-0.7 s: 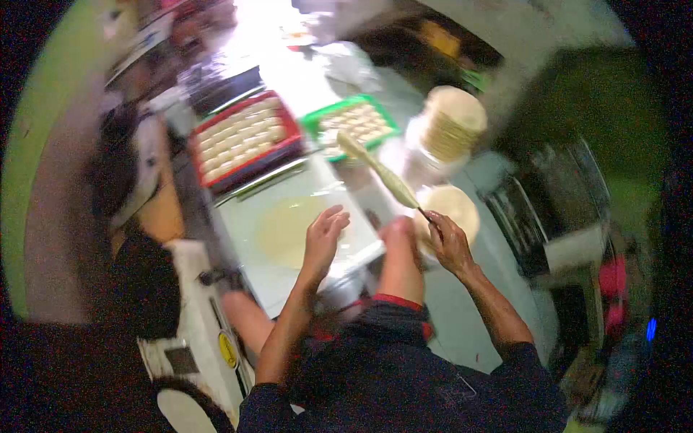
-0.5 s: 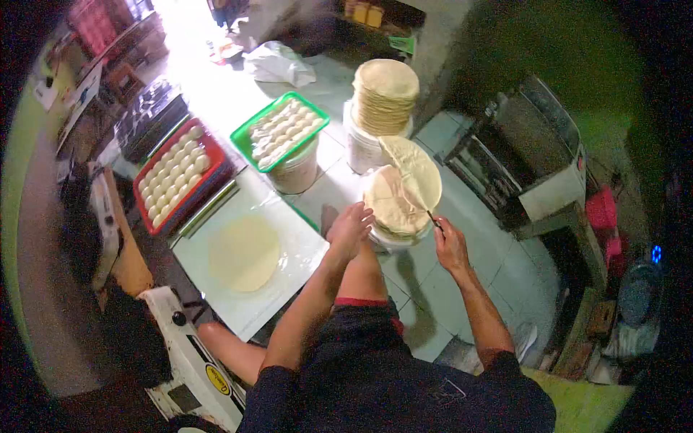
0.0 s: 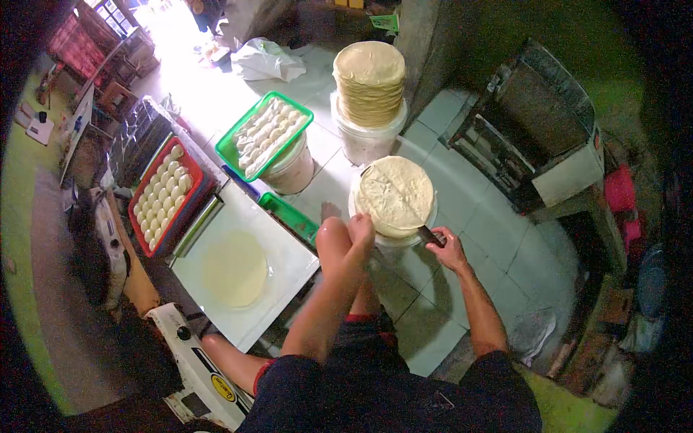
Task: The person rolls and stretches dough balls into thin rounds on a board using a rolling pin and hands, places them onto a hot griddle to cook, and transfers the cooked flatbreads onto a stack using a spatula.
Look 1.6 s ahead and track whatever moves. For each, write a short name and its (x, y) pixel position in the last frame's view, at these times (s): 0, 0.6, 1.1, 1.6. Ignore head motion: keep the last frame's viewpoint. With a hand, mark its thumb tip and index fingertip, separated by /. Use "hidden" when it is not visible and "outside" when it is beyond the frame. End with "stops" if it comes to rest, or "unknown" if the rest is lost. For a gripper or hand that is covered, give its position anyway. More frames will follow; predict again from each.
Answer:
long dark spatula: (419, 225) (397, 198) stops
left hand: (369, 211)/(359, 211) (373, 256)/(372, 230) (241, 303)/(233, 294) (124, 224)/(113, 216)
right hand: (430, 243)/(432, 230) (419, 236)/(425, 229) (362, 251)/(364, 246) (210, 240)/(212, 239)

